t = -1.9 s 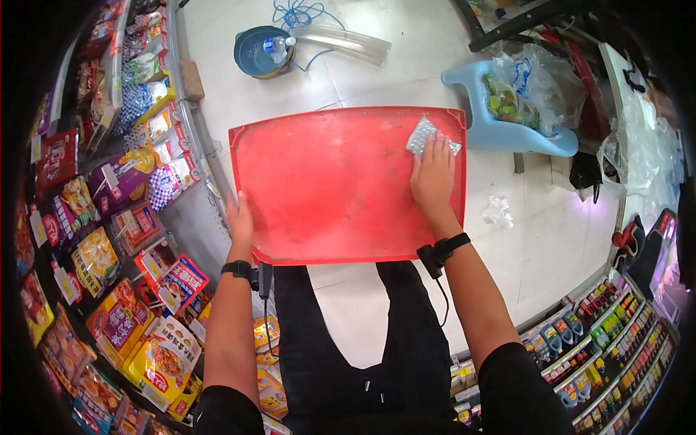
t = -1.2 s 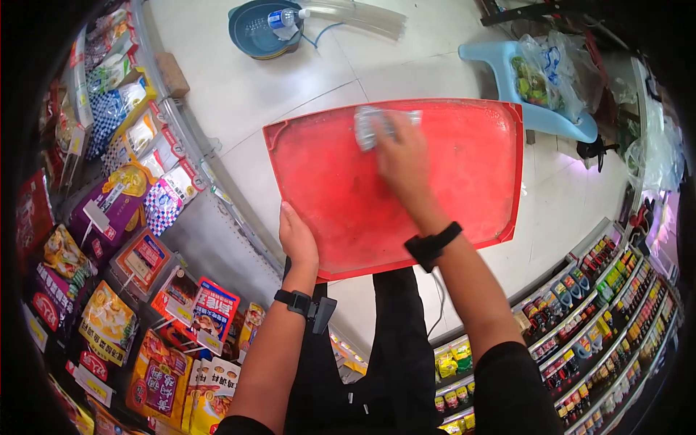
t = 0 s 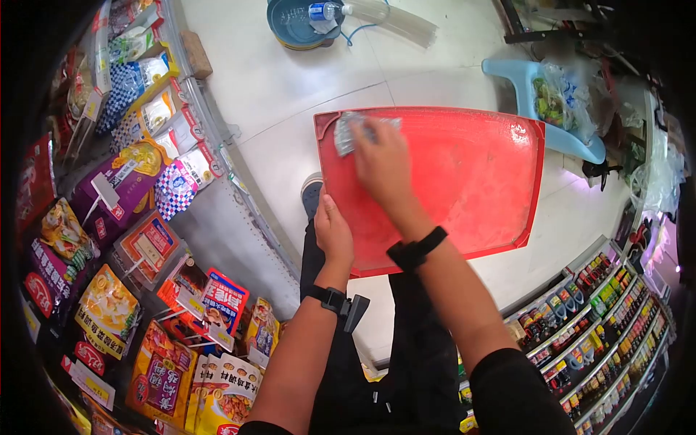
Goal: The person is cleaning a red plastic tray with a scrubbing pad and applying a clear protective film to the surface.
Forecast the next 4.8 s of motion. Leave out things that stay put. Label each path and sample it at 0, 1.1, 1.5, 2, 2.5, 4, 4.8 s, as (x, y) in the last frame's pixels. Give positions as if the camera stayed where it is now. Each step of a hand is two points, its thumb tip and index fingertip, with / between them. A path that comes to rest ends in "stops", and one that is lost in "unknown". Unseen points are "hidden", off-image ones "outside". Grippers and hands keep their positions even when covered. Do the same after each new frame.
silver scrubbing pad: (362, 134) (357, 180) (388, 186) (449, 179) (485, 167) (466, 164) (380, 171)
left hand: (324, 194)/(325, 182) (326, 194)/(326, 182) (324, 195)/(326, 183) (321, 196)/(329, 188) (321, 195)/(327, 186) (469, 200)/(459, 167) (400, 210)/(372, 178)
right hand: (365, 142)/(360, 121) (367, 192)/(345, 176) (402, 205)/(382, 181) (432, 196)/(440, 170) (458, 176)/(472, 152) (455, 191)/(459, 163) (388, 204)/(385, 170)

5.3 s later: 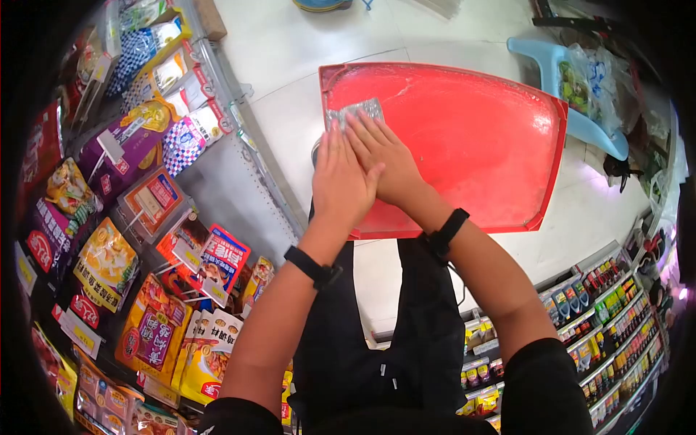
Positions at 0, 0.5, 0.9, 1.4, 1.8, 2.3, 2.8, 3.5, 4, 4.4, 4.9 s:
silver scrubbing pad: (355, 120) (357, 130) (348, 145) (345, 132) (346, 125) (347, 155) (350, 193) (349, 199) (344, 182) (346, 190) (397, 207)
left hand: (384, 164)/(345, 129) (387, 184)/(358, 154) (385, 189)/(356, 162) (377, 185)/(350, 153) (375, 180)/(352, 144) (383, 208)/(361, 170) (382, 241)/(364, 204) (388, 246)/(373, 212) (385, 231)/(370, 197) (388, 237)/(384, 211) (440, 249)/(424, 222)
right hand: (354, 158)/(348, 124) (370, 150)/(356, 131) (356, 167)/(333, 148) (354, 157)/(334, 137) (350, 150)/(333, 128) (355, 179)/(336, 155) (359, 216)/(342, 194) (360, 218)/(345, 201) (351, 201)/(336, 180) (353, 214)/(337, 196) (408, 230)/(394, 218)

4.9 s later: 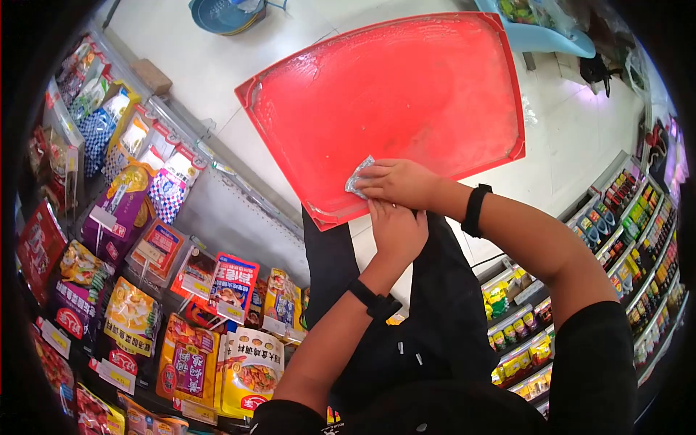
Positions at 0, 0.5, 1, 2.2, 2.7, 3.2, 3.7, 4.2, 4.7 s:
silver scrubbing pad: (361, 178) (318, 202) (318, 202) (337, 209) (410, 177) (368, 192) (470, 158) (425, 175) (444, 168)
left hand: (419, 205)/(394, 183) (379, 220)/(352, 201) (380, 225)/(352, 205) (401, 211)/(372, 203) (439, 198)/(428, 183) (383, 212)/(370, 196) (485, 180)/(471, 163) (435, 202)/(428, 185) (447, 194)/(445, 184)
right hand: (379, 196)/(361, 190) (342, 216)/(321, 212) (346, 217)/(321, 214) (369, 212)/(348, 216) (446, 173)/(419, 169) (394, 220)/(379, 196) (487, 183)/(478, 162) (443, 195)/(438, 186) (457, 189)/(456, 182)

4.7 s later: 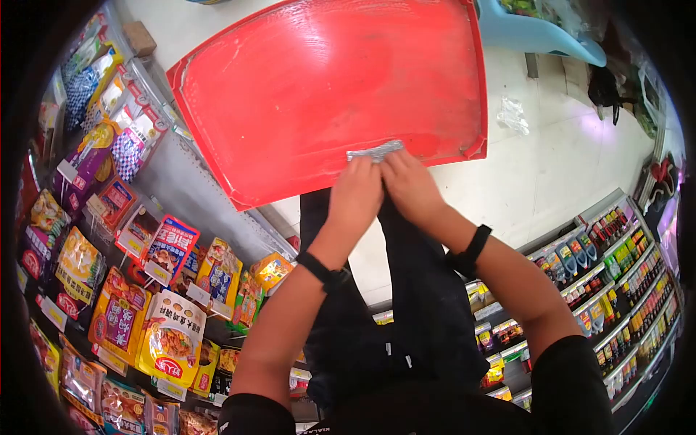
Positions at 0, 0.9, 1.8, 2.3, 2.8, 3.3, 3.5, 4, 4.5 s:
silver scrubbing pad: (375, 153) (419, 147) (468, 123) (465, 125) (458, 141) (469, 123) (464, 131) (457, 148) (465, 135)
left hand: (376, 184)/(374, 173) (424, 180)/(420, 168) (466, 160)/(474, 140) (475, 168)/(480, 147) (457, 161)/(454, 159) (486, 149)/(479, 141) (484, 149)/(479, 145) (467, 171)/(462, 164) (480, 160)/(475, 149)
right hand: (388, 181)/(386, 172) (431, 175)/(430, 168) (476, 145)/(478, 132) (490, 140)/(485, 126) (471, 161)/(468, 157) (496, 131)/(485, 123) (491, 137)/(483, 132) (482, 161)/(476, 156) (485, 144)/(481, 137)

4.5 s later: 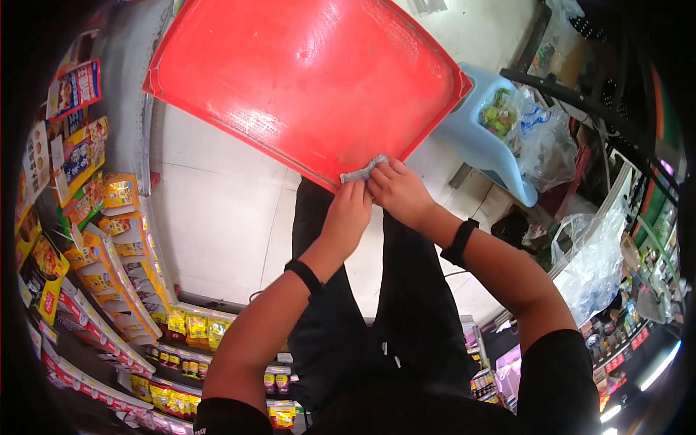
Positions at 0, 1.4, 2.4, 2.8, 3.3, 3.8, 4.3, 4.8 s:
silver scrubbing pad: (364, 171) (437, 100) (339, 138) (333, 145) (288, 128) (329, 72) (361, 60) (416, 92)
left hand: (362, 201)/(364, 188) (458, 132)/(448, 118) (370, 168)/(339, 143) (364, 177)/(337, 151) (320, 159)/(294, 135) (346, 114)/(330, 84) (372, 106)/(361, 72) (412, 127)/(413, 96)
right hand: (377, 188)/(378, 181) (456, 117)/(452, 109) (372, 169)/(346, 135) (365, 173)/(339, 142) (320, 151)/(297, 127) (349, 106)/(338, 72) (367, 95)/(364, 60) (412, 126)/(416, 96)

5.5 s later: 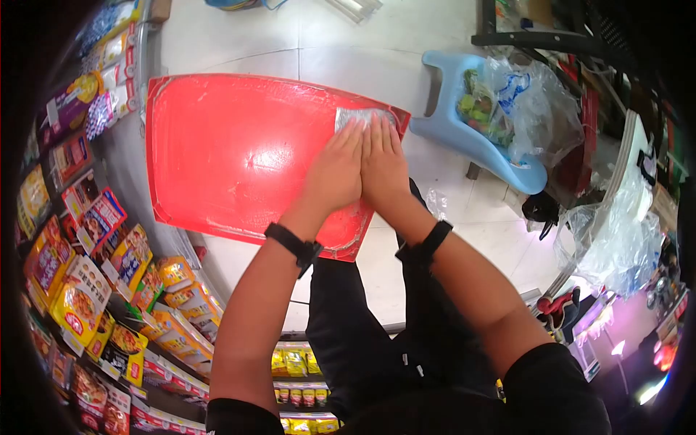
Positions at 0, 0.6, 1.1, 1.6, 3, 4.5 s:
silver scrubbing pad: (364, 122) (357, 105) (333, 103) (281, 96) (382, 118) (218, 198)
left hand: (354, 164)/(361, 130) (349, 144)/(357, 109) (346, 138)/(333, 104) (304, 133)/(290, 98) (360, 155)/(381, 125) (242, 219)/(224, 202)
right hand: (363, 156)/(367, 122) (356, 140)/(361, 104) (347, 133)/(344, 103) (296, 123)/(288, 93) (367, 155)/(385, 123) (237, 218)/(221, 196)

